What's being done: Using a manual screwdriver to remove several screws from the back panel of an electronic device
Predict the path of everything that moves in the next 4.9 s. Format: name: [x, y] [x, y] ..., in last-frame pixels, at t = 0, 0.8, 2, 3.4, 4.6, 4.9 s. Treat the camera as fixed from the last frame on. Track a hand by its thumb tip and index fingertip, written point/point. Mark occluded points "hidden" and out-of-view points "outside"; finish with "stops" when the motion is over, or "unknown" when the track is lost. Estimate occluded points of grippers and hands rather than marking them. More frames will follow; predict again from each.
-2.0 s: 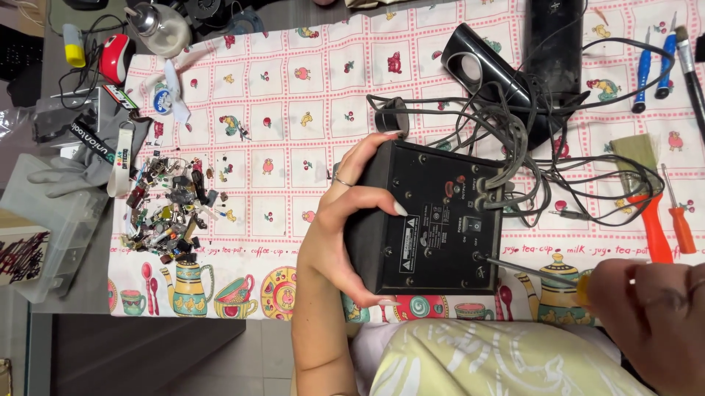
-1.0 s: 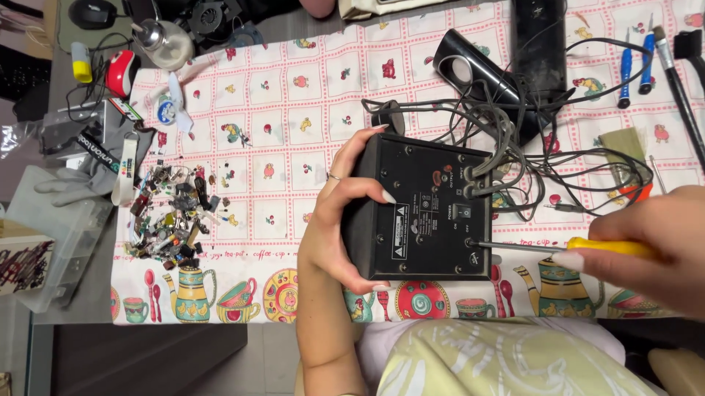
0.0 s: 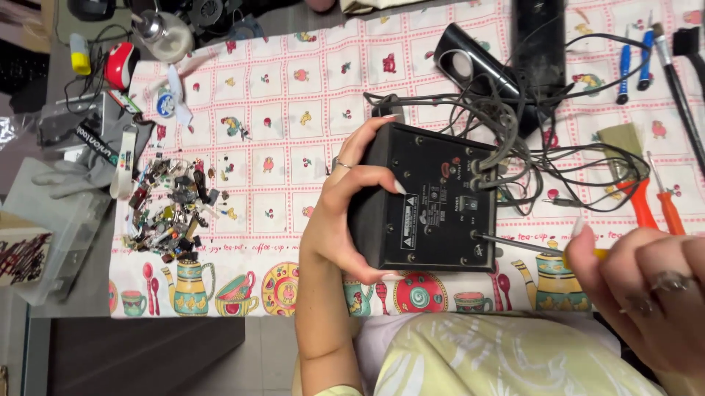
yellow-handled screwdriver: [568, 255] [572, 243] [585, 237] [582, 243] [587, 261] [591, 254]
black subwoofer box: [425, 198] [424, 199] [437, 200] [445, 197] [459, 201] [452, 199]
left hand: [395, 273]/[398, 189] [390, 271]/[390, 189] [405, 271]/[401, 187] [416, 273]/[414, 186] [448, 275]/[449, 189] [430, 273]/[432, 186]
right hand: [618, 269]/[586, 228] [567, 256]/[607, 272] [612, 270]/[599, 256] [581, 273]/[600, 253] [616, 270]/[601, 238] [595, 273]/[586, 269]

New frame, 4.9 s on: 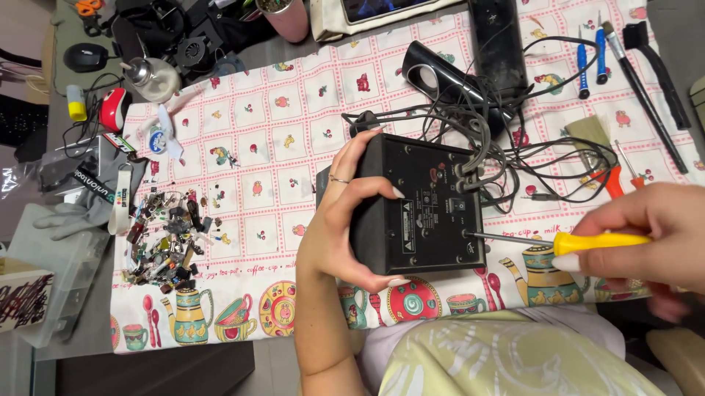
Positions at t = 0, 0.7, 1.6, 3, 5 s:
yellow-handled screwdriver: [564, 244] [536, 249] [530, 241] [540, 238] [539, 236]
black subwoofer box: [416, 205] [400, 203] [394, 205] stops
left hand: [404, 277]/[396, 194] [366, 275]/[368, 195] [364, 278]/[361, 198] [365, 278]/[358, 199] [383, 282]/[372, 200]
right hand: [569, 262]/[562, 259] [556, 273]/[505, 226] [561, 245]/[552, 218] [547, 241]/[558, 221] [579, 229]/[566, 218]

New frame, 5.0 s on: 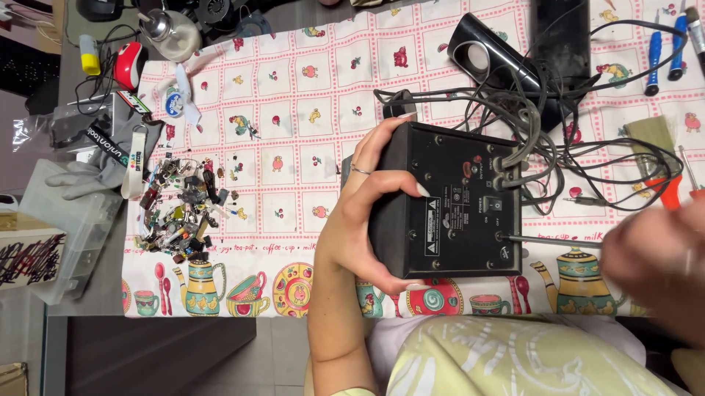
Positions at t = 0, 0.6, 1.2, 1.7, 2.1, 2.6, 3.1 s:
yellow-handled screwdriver: [595, 245] [563, 228] [564, 220] [554, 230] [532, 264] [589, 243] [596, 236]
right hand: [646, 243]/[632, 229] [528, 247]/[521, 227] [509, 243]/[506, 231] [501, 237]/[511, 227] [503, 246]/[519, 236] [533, 229]/[547, 227] [575, 244]/[592, 245]

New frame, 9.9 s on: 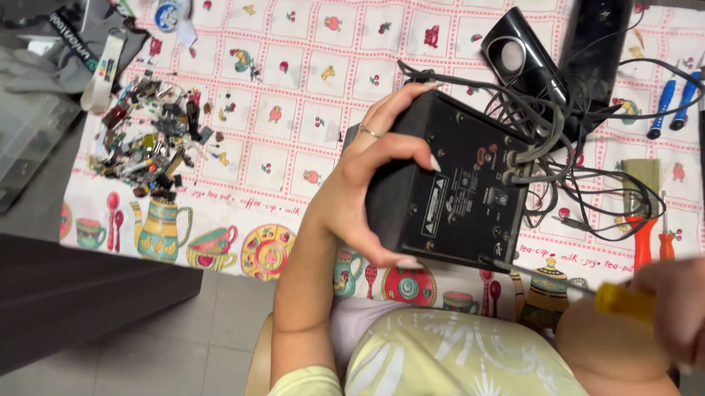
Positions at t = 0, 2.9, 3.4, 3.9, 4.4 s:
yellow-handled screwdriver: [610, 298] [620, 248] [615, 263] [619, 276] [620, 261]
black subwoofer box: [449, 183] [489, 187] stops
left hand: [419, 258]/[431, 164] [461, 265]/[477, 169] stops
right hand: [633, 214]/[622, 245] [646, 258]/[654, 242] [634, 294]/[637, 244] [654, 303]/[671, 262] [649, 288]/[669, 243]

